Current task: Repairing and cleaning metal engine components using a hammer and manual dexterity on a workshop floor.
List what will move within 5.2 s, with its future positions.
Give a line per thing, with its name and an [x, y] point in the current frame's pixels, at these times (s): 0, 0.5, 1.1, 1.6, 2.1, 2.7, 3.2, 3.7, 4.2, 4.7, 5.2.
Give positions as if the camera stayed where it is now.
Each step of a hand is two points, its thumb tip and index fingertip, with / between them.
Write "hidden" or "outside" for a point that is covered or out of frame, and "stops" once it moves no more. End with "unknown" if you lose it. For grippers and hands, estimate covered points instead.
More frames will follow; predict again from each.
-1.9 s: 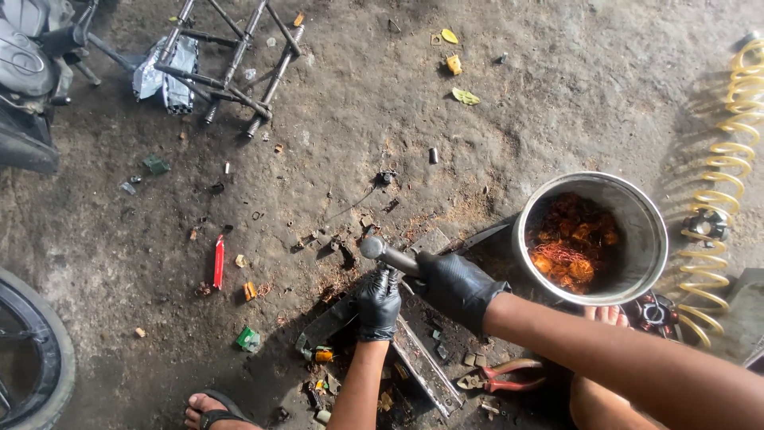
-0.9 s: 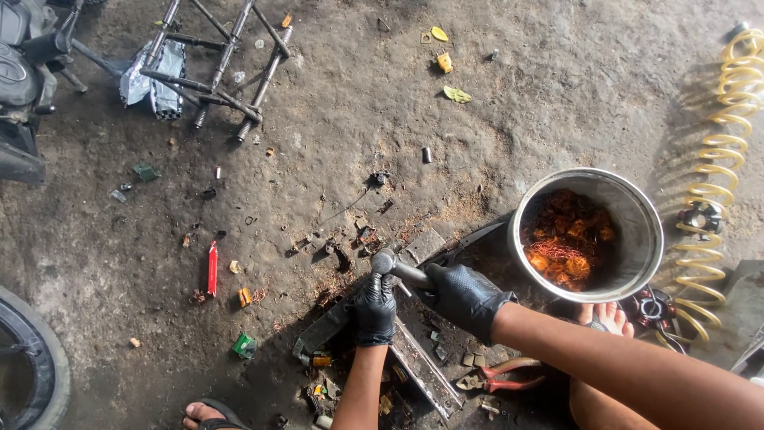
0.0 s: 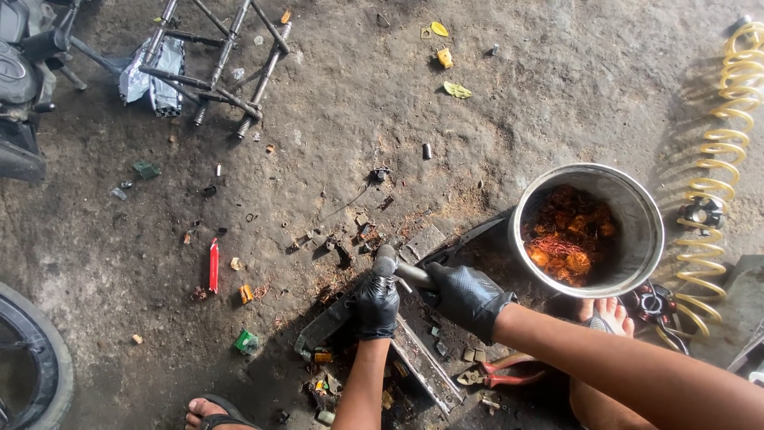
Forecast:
steel hammer: [406, 272] [401, 274] [402, 270] [393, 265] [407, 276] [406, 263] [440, 257] [441, 262] [436, 266] [429, 266] [401, 269]
right hand: [420, 294]/[427, 282] [418, 293]/[423, 282] [414, 289]/[419, 278] [412, 289]/[420, 282] [406, 288]/[410, 278] [412, 283]/[420, 272] [450, 284]/[449, 273] [455, 289]/[459, 282] [449, 292]/[455, 284] [440, 292]/[443, 284] [420, 288]/[427, 278]

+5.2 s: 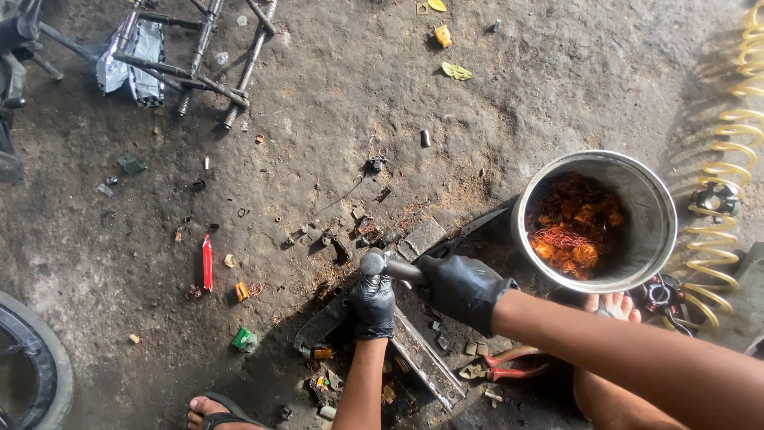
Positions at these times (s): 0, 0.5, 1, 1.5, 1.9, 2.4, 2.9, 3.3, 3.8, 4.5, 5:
steel hammer: [398, 269] [389, 269] [381, 265] [405, 259] [399, 265] [392, 269] [383, 272] [390, 271] [396, 269] [392, 276] [406, 260]
left hand: [385, 268]/[385, 259] [382, 265]/[382, 256] [383, 268]/[385, 264] [383, 269]/[381, 264] [381, 270]/[379, 262] [382, 271]/[384, 262] [381, 274]/[382, 271] [383, 268]/[376, 261] [382, 272]/[385, 275] [383, 271]/[382, 263] [386, 270]/[382, 262]
right hand: [418, 289]/[425, 277] [413, 283]/[420, 278] [409, 282]/[415, 285] [422, 279]/[430, 271] [423, 287]/[428, 276] [417, 290]/[423, 280] [410, 291]/[413, 282] [409, 288]/[409, 274] [419, 286]/[425, 282] [416, 291]/[420, 287] [419, 285]/[424, 276]

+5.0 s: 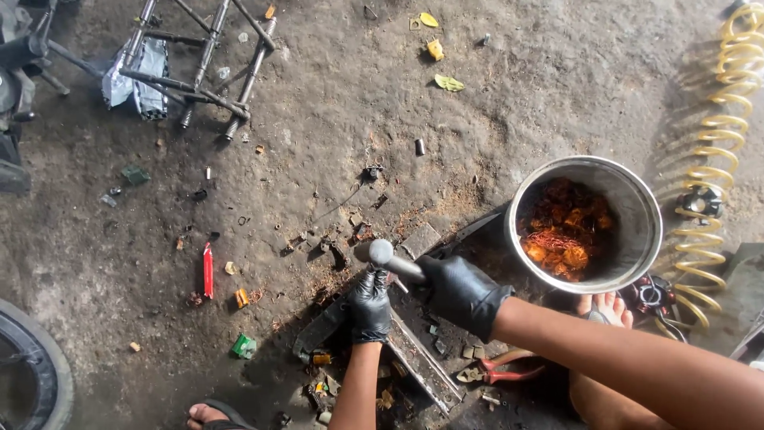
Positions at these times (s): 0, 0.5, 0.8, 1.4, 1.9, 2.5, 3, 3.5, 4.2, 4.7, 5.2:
steel hammer: [399, 264] [412, 266] [421, 268] [433, 264] [420, 272] [408, 286] [408, 284] [403, 289] [401, 287] [406, 288] [429, 275]
right hand: [412, 288]/[417, 279] [425, 288]/[429, 282] [429, 291]/[431, 285] [445, 285]/[440, 281] [430, 294]/[431, 282] [426, 305]/[432, 291] [427, 303]/[431, 290] [421, 295]/[424, 296] [414, 296]/[415, 296] [412, 304]/[409, 286] [437, 298]/[443, 290]

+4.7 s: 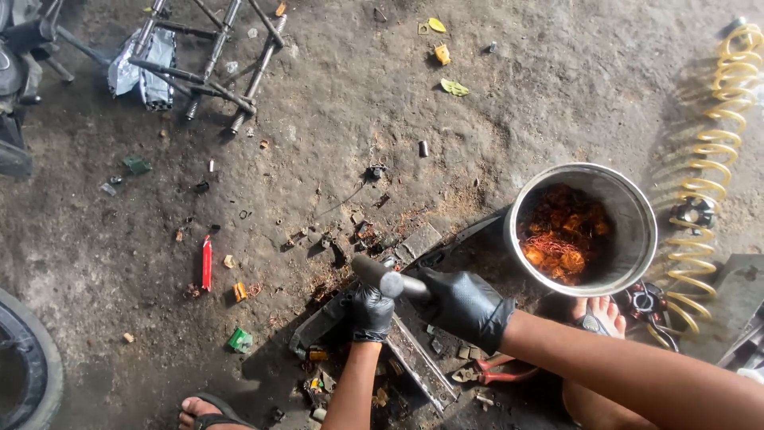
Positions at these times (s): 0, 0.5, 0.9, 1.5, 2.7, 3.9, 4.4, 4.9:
steel hammer: [407, 285] [429, 273] [422, 272] [404, 288] [417, 293] [420, 279] [414, 277] [406, 276]
right hand: [413, 301]/[410, 284] [437, 296]/[443, 288] [435, 294]/[439, 288] [425, 307]/[430, 294] [420, 287]/[420, 295] [435, 299]/[438, 289] [430, 299]/[435, 289] [421, 296]/[424, 285]

